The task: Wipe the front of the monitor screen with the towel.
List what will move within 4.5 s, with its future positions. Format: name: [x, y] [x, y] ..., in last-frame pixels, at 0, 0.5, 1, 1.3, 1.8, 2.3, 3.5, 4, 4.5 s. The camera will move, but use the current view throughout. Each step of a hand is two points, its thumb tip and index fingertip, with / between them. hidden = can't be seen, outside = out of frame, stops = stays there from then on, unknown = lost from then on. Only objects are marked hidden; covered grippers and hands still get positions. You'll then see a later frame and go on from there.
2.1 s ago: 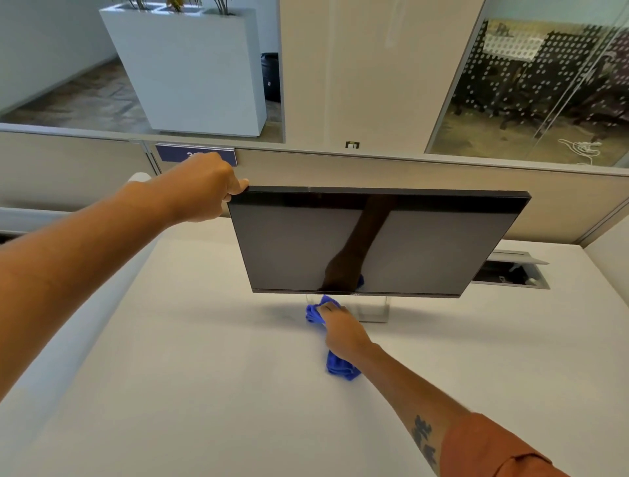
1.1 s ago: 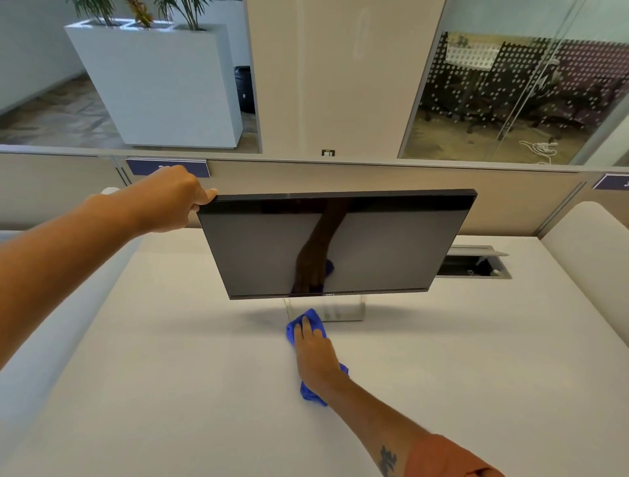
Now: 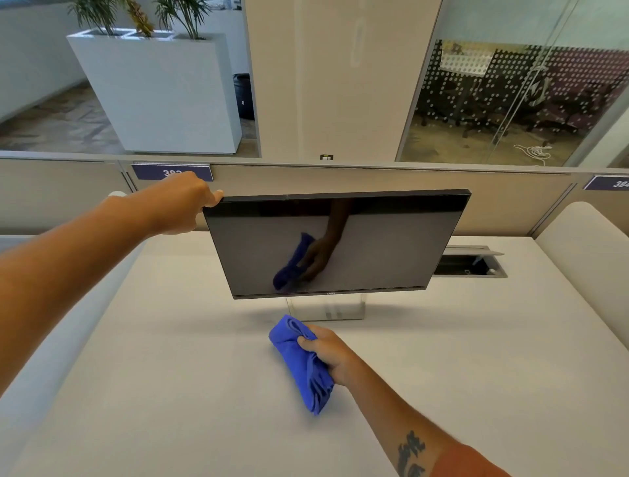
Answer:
blue towel: [302, 364] [338, 356] [368, 337] [385, 316] [403, 280] [383, 226] [437, 250] [435, 257] [307, 211]
left hand: [194, 211]/[218, 196] [192, 213]/[217, 199] [188, 213]/[217, 198] [192, 217]/[219, 197] [191, 217]/[218, 198] [179, 222]/[210, 208] [176, 217]/[209, 204] [177, 217]/[211, 203] [177, 223]/[211, 209]
right hand: [299, 340]/[293, 332] [339, 329]/[335, 316] [374, 356]/[374, 318] [389, 328]/[399, 312] [405, 290]/[421, 280] [388, 232]/[391, 199] [453, 251]/[455, 224] [451, 259]/[454, 238] [325, 231]/[320, 198]

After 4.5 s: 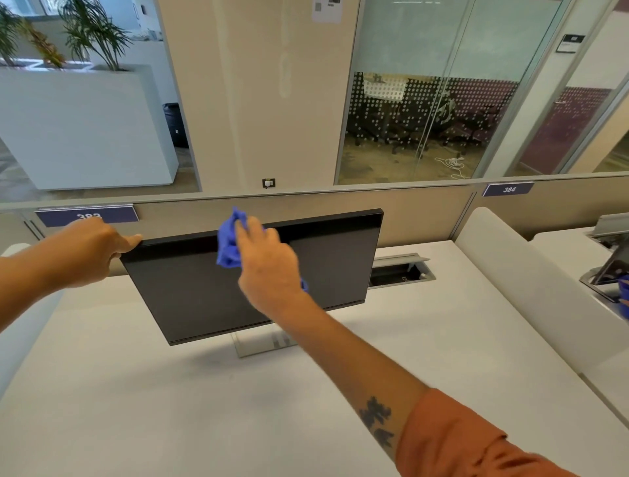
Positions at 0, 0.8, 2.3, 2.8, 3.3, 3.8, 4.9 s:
blue towel: [234, 246] [347, 266] [343, 336] [309, 343] [243, 359] [183, 368] [148, 374]
left hand: [89, 276]/[130, 255] [91, 269]/[128, 250] [101, 265]/[132, 247] [107, 262]/[133, 245] [106, 264]/[128, 251] [108, 263]/[124, 253] [113, 260]/[132, 247]
right hand: [255, 264]/[246, 232] [352, 268]/[378, 238] [342, 326]/[344, 304] [306, 331]/[306, 315] [243, 345]/[240, 330] [190, 360]/[186, 345] [166, 342]/[160, 338]

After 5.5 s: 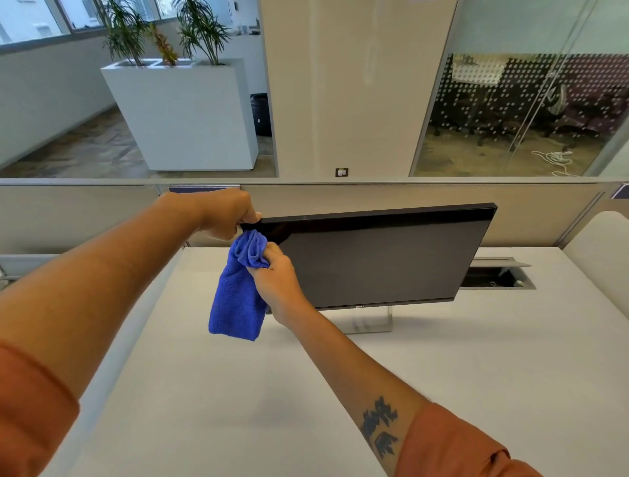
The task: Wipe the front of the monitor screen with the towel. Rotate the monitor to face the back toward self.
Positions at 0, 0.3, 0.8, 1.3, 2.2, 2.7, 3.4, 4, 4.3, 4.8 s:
Dell monitor: [366, 260] [366, 261] [365, 261] [362, 263] [365, 263] [366, 263] [373, 264] [383, 267] [389, 274] [391, 279]
blue towel: [239, 287] [246, 280] [330, 273] [471, 306] outside outside stops
left hand: [229, 223]/[246, 225] [236, 227]/[248, 231] [229, 224]/[255, 216] [228, 224]/[256, 215] [233, 241]/[259, 215] [268, 246]/[258, 214] [289, 235]/[249, 219] [292, 215]/[273, 224] [306, 199]/[285, 207] [325, 195]/[302, 197]
right hand: [252, 259]/[247, 251] [259, 260]/[248, 250] [337, 260]/[325, 245] [421, 267]/[407, 261] [443, 432]/[427, 422] [451, 409]/[449, 389] [490, 211]/[492, 199] [522, 227]/[507, 220] [534, 257]/[523, 246] [539, 299]/[529, 285]

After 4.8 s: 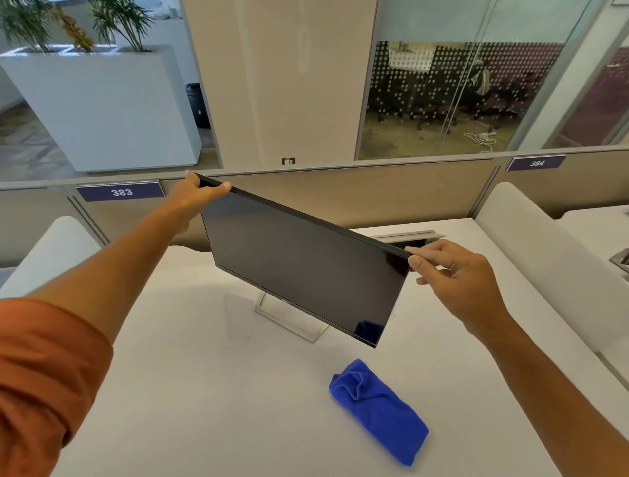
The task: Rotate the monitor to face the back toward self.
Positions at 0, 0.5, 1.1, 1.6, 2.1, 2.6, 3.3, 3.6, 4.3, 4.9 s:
Dell monitor: [295, 258] [293, 259] [280, 258] [295, 259] [301, 261] [287, 268] [283, 257] [290, 250] [297, 248] [298, 246]
blue towel: [379, 410] [379, 410] [379, 410] [379, 410] [379, 410] [379, 410] [379, 410] [379, 410] [379, 410] [367, 407]
left hand: [231, 183]/[213, 187] [335, 270]/[345, 256] [404, 291]/[405, 260] [404, 284]/[392, 259] [358, 319]/[350, 299] [275, 319]/[271, 278] [179, 265]/[180, 253] [175, 236]/[175, 228] [170, 220]/[172, 214] [165, 222]/[169, 222]
right hand: [414, 261]/[410, 249] [320, 194]/[317, 193] [261, 193]/[268, 195] [272, 187]/[261, 183] [292, 184]/[291, 188] [305, 182]/[303, 189] [332, 187]/[326, 193] [342, 190]/[335, 194] [342, 201]/[340, 200] [361, 447]/[350, 418]

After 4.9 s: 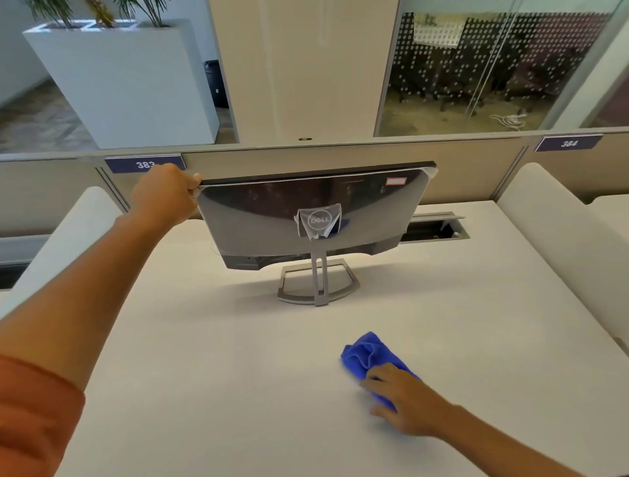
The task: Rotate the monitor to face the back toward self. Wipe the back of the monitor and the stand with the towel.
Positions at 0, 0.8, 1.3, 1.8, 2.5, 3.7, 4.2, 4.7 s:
blue towel: [378, 372] [379, 346] [385, 189] [252, 173] [211, 202] [239, 251] [257, 250] [271, 206]
left hand: [190, 190]/[193, 190] [189, 187]/[197, 186] [185, 188]/[196, 187] [191, 186]/[199, 181] [196, 185]/[201, 185] [191, 188]/[187, 201] [189, 187]/[187, 203] [191, 189]/[192, 200]
right hand: [371, 410]/[361, 385] [383, 341]/[380, 316] [394, 194]/[421, 182] [287, 211]/[269, 185] [245, 236]/[213, 224] [264, 276]/[237, 264] [279, 275]/[252, 265] [311, 225]/[278, 224]

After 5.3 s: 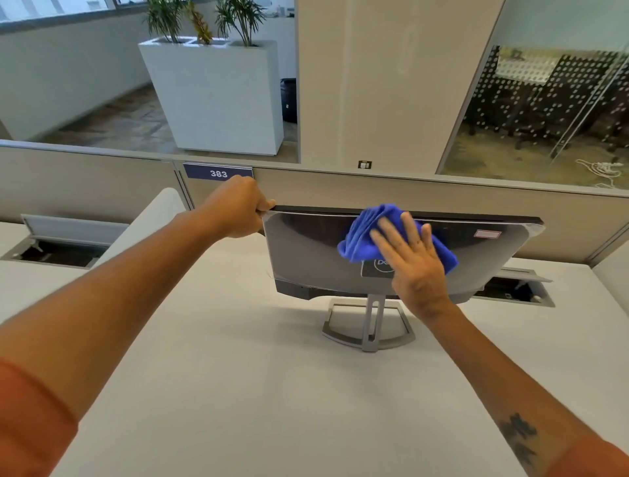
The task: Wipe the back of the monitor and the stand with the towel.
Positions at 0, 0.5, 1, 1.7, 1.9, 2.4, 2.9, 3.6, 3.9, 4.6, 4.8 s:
blue towel: [395, 239] [413, 238] [451, 234] [480, 262] [476, 247] [433, 303] [423, 308] [407, 304] [449, 310] [411, 308] [410, 307]
left hand: [263, 209]/[267, 215] [264, 208]/[266, 213] [261, 210]/[268, 212] [254, 211]/[272, 208] [253, 217]/[271, 212] [253, 216]/[268, 210] [254, 216]/[267, 211] [249, 217]/[264, 210] [252, 215]/[266, 208] stops
right hand: [398, 250]/[383, 226] [410, 258]/[424, 222] [432, 255]/[469, 230] [474, 265]/[510, 252] [461, 260]/[500, 237] [438, 300]/[440, 293] [431, 307]/[430, 304] [405, 301]/[410, 302] [451, 306]/[457, 310] [414, 307]/[425, 305] [411, 303]/[421, 299]

